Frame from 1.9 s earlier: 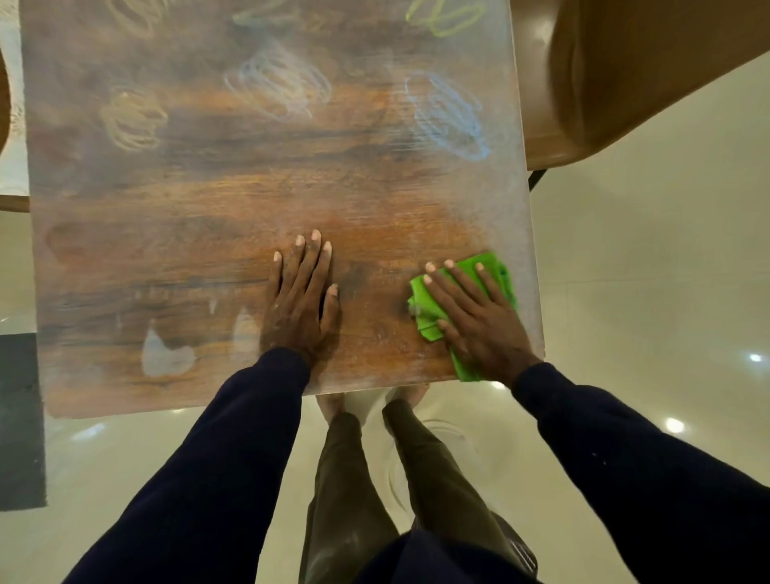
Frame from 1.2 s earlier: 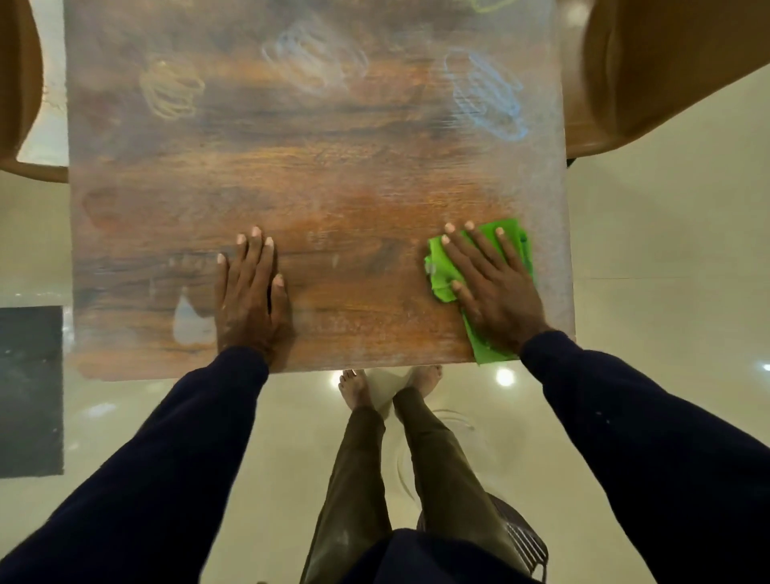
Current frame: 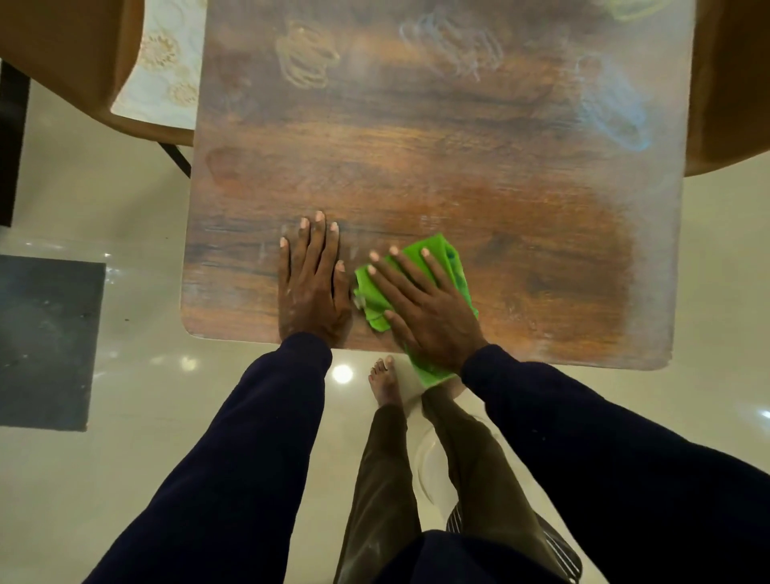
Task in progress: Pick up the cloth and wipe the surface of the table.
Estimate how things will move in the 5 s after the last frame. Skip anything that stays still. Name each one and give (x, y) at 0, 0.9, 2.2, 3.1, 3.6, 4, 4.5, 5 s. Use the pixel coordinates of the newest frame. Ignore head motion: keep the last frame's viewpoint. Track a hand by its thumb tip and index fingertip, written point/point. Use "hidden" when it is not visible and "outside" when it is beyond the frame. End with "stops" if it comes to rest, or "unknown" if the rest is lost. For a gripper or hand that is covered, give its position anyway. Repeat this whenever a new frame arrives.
green cloth: (417, 301) (513, 267) (484, 293) (481, 234) (537, 300) (536, 312) (584, 269) (649, 260)
left hand: (331, 263)/(324, 223) (333, 262)/(322, 221) (330, 261)/(321, 224) (333, 263)/(325, 225) (379, 267)/(375, 228) (465, 260)/(465, 219) (486, 259)/(484, 217) (538, 256)/(538, 214)
right hand: (386, 308)/(377, 263) (480, 254)/(482, 209) (455, 300)/(448, 256) (441, 222)/(450, 177) (510, 285)/(515, 242) (512, 302)/(519, 259) (558, 258)/(577, 216) (629, 238)/(651, 199)

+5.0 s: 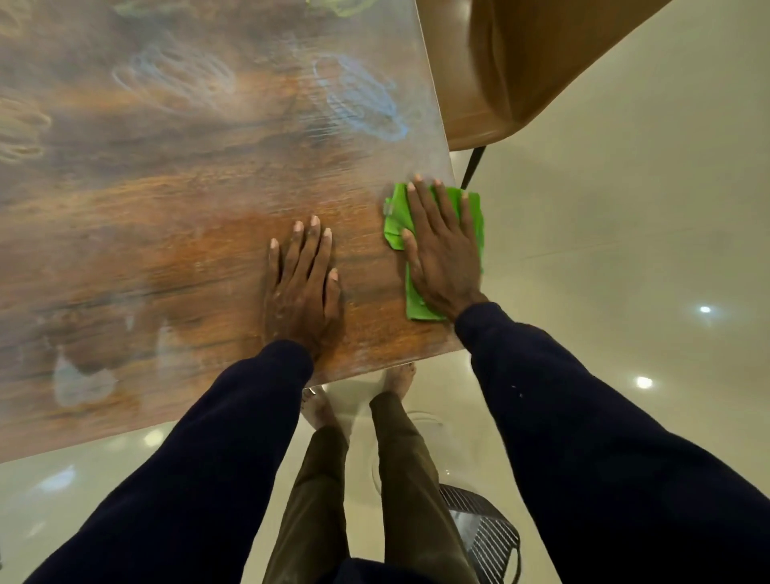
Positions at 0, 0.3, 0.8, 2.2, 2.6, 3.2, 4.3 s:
green cloth: (436, 243) (417, 309) (402, 254) (405, 274) (402, 184) (402, 165) (404, 154)
left hand: (328, 270)/(317, 228) (320, 269)/(309, 226) (312, 268)/(298, 228) (302, 266)/(284, 226) (298, 264)/(277, 228) (283, 242)/(257, 211) (278, 236)/(244, 206)
right hand: (408, 228)/(418, 185) (396, 310)/(388, 266) (372, 248)/(371, 201) (375, 284)/(359, 239) (367, 179)/(364, 130) (367, 162)/(361, 111) (372, 161)/(342, 123)

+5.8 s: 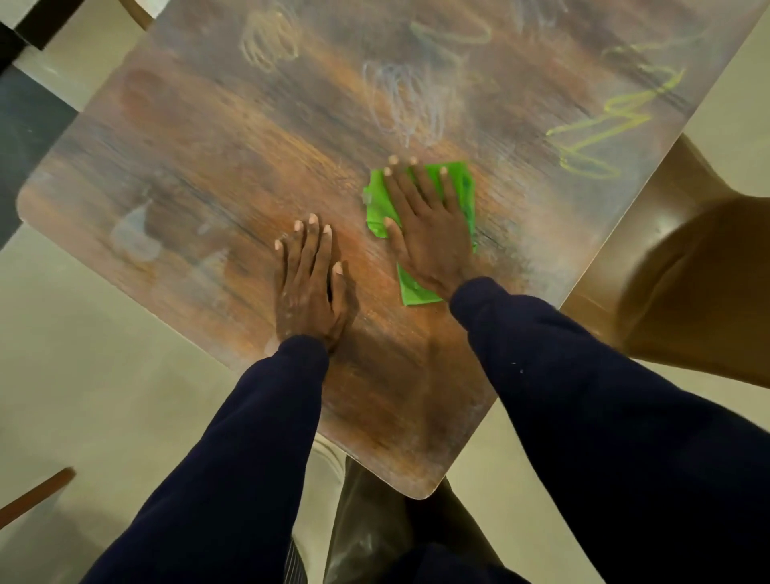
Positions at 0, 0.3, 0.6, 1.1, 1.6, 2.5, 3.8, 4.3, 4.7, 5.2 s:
green cloth: (423, 225) (459, 320) (446, 219) (524, 309) (530, 276) (527, 202) (553, 186) (502, 255) (502, 160) (554, 186)
left hand: (327, 263)/(316, 225) (329, 263)/(317, 226) (330, 263)/(320, 226) (360, 264)/(352, 226) (421, 244)/(398, 201) (403, 237)/(387, 203) (403, 236)/(383, 203) (403, 238)/(384, 204) (406, 236)/(385, 202) (419, 201)/(398, 166)
right hand: (389, 217)/(395, 170) (428, 313)/(423, 266) (411, 206)/(422, 161) (495, 285)/(500, 235) (492, 278)/(487, 231) (489, 192)/(487, 146) (521, 183)/(514, 136) (482, 253)/(465, 212) (463, 159)/(466, 110) (521, 177)/(520, 130)

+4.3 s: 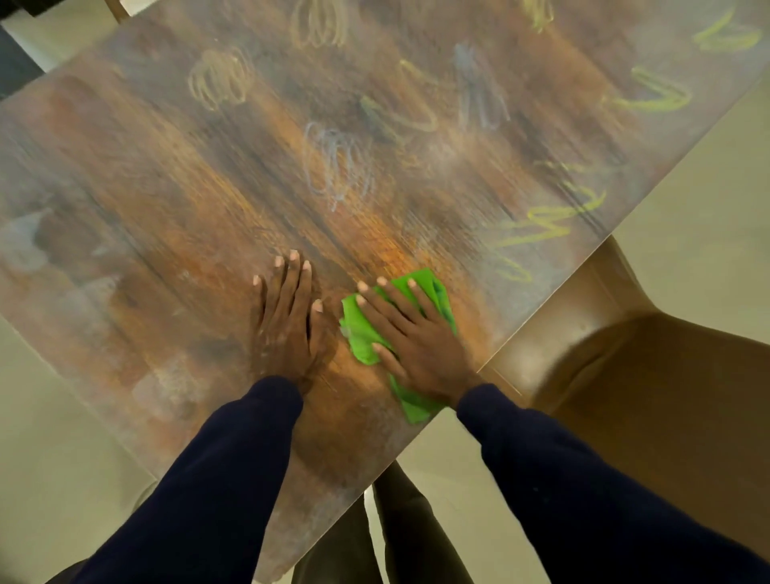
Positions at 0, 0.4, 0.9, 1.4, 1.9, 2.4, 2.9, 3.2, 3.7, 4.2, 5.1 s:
green cloth: (401, 337) (418, 244) (463, 280) (431, 315) (410, 270) (424, 204) (435, 202) (366, 221) (368, 181) (415, 269) (316, 310)
left hand: (306, 300)/(294, 263) (308, 300)/(294, 261) (329, 267)/(315, 228) (324, 265)/(313, 227) (327, 265)/(312, 227) (320, 263)/(305, 226) (308, 261)/(289, 226) (297, 261)/(277, 229) (297, 262)/(277, 230) (215, 324)/(192, 290) (191, 352)/(178, 317)
right hand: (381, 332)/(373, 287) (381, 236)/(392, 190) (434, 264)/(441, 219) (409, 303)/(407, 257) (379, 267)/(381, 220) (386, 201)/(394, 156) (401, 195)/(398, 150) (340, 231)/(332, 187) (336, 176)/(332, 133) (387, 270)/(367, 228) (280, 299)/(287, 251)

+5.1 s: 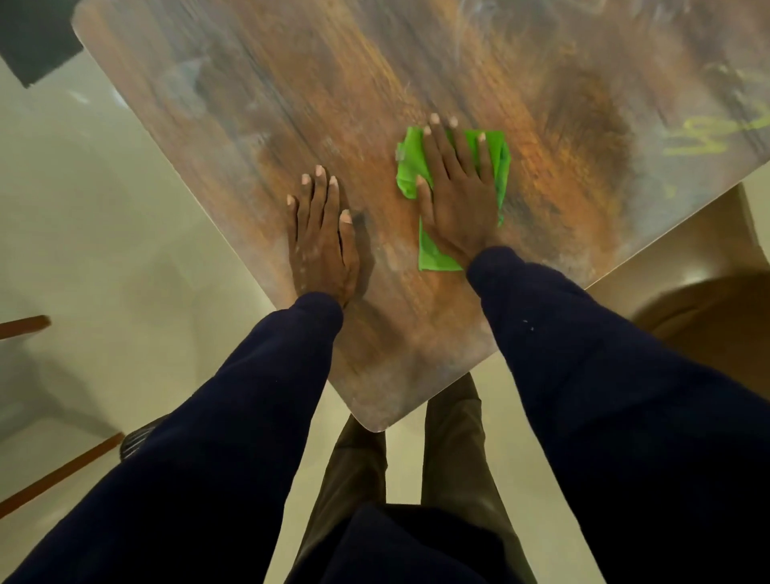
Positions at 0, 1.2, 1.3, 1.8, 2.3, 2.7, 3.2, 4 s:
green cloth: (454, 191) (551, 257) (583, 225) (559, 257) (548, 223) (631, 158) (619, 180) (603, 146)
left hand: (337, 213)/(324, 180) (432, 214)/(426, 174) (431, 216)/(425, 176) (435, 218)/(431, 177) (451, 203)/(444, 164) (492, 135)/(487, 95) (493, 134)/(489, 91) (458, 139)/(444, 102)
right hand: (423, 174)/(436, 127) (527, 237)/(539, 192) (560, 200)/(579, 155) (528, 262)/(527, 216) (520, 217)/(538, 169) (599, 135)/(619, 86) (590, 186)/(578, 143) (575, 150)/(559, 108)

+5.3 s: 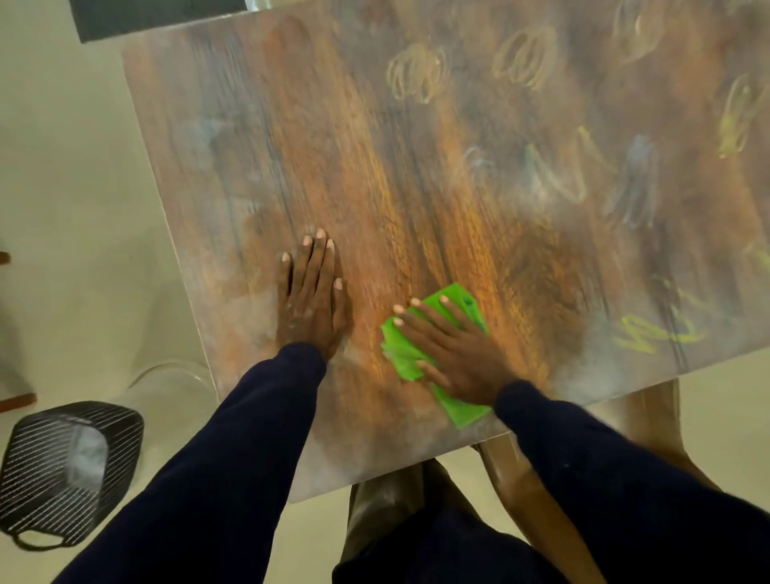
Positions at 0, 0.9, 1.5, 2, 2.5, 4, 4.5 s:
green cloth: (439, 347) (473, 275) (466, 339) (416, 306) (599, 327) (610, 275) (640, 318)
left hand: (329, 279)/(320, 242) (328, 279)/(320, 243) (329, 278)/(320, 241) (343, 288)/(339, 250) (491, 284)/(501, 251) (494, 283)/(500, 248) unknown
right hand: (422, 346)/(406, 303) (447, 265)/(448, 221) (441, 347)/(420, 313) (393, 299)/(401, 257) (581, 302)/(607, 270) (585, 258)/(605, 224) (623, 303)/(632, 266)

